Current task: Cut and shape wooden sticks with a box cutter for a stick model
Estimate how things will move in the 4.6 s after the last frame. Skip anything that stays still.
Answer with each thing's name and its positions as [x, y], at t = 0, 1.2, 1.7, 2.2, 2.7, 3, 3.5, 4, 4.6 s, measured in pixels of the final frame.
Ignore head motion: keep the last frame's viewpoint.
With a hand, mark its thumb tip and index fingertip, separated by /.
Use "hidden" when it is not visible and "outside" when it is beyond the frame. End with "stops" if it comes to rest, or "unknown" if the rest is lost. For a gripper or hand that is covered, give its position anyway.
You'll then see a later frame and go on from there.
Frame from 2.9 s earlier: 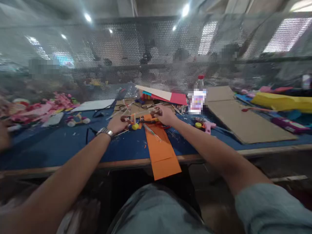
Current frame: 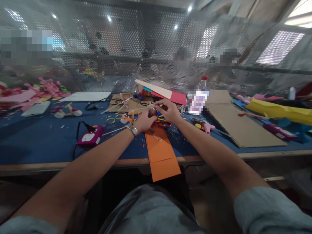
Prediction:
thin wooden stick: [156, 106] [158, 106] [155, 106] [155, 108] [156, 109] [154, 108] [154, 112] [157, 102] [157, 106]
left hand: [159, 116]/[157, 113] [160, 114]/[159, 113] [157, 111]/[157, 110] [158, 113]/[157, 111] [159, 115]/[158, 112] [158, 114]/[157, 111] [157, 113]/[155, 110] [153, 108]/[152, 107] [154, 108]/[155, 108]
right hand: [155, 107]/[154, 106] [157, 103]/[159, 106] [153, 109]/[156, 111] [155, 105]/[157, 108] [157, 105]/[158, 106] [157, 110]/[154, 110] [155, 115]/[150, 113] [156, 105]/[155, 102] [156, 111]/[155, 106]

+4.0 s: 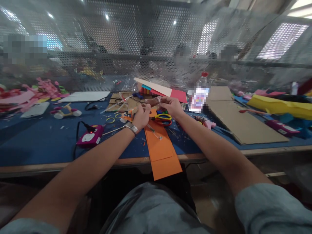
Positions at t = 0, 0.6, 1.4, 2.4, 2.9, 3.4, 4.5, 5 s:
thin wooden stick: [157, 100] [157, 104] [156, 105] [156, 106] [156, 106] [155, 107] [157, 105] [158, 106]
right hand: [156, 103]/[155, 100] [156, 109]/[155, 104] [155, 110]/[154, 106] [155, 111]/[153, 106] [156, 107]/[156, 107] [155, 110]/[153, 106] [156, 105]/[155, 104] [155, 109]/[156, 107]

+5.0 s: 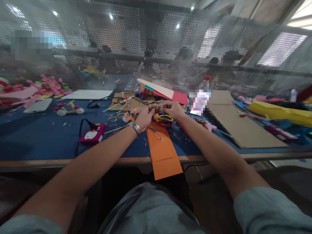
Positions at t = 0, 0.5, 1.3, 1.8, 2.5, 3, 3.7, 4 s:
thin wooden stick: [160, 107] [164, 101] [159, 103] [158, 105] [166, 107] [158, 106] [159, 109] [160, 109]
right hand: [157, 110]/[159, 108] [169, 94]/[169, 94] [163, 104]/[161, 99] [159, 110]/[157, 107] [169, 93]/[170, 97] [163, 103]/[160, 104] [159, 108]/[157, 109] [159, 106]/[157, 109]

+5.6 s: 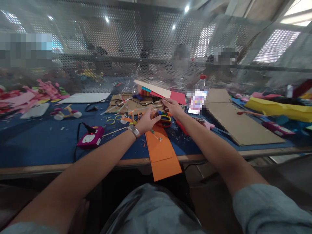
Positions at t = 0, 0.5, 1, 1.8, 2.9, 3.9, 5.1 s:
left hand: [162, 116]/[157, 104] [161, 111]/[160, 110] [158, 109]/[159, 110] [157, 109]/[157, 110] [158, 107]/[158, 109] [153, 101]/[167, 108] [163, 84]/[178, 82]
right hand: [160, 98]/[160, 103] [155, 107]/[152, 104] [153, 112]/[152, 104] [152, 122]/[148, 107] [158, 104]/[164, 111] [150, 117]/[145, 105] [169, 112]/[167, 78]

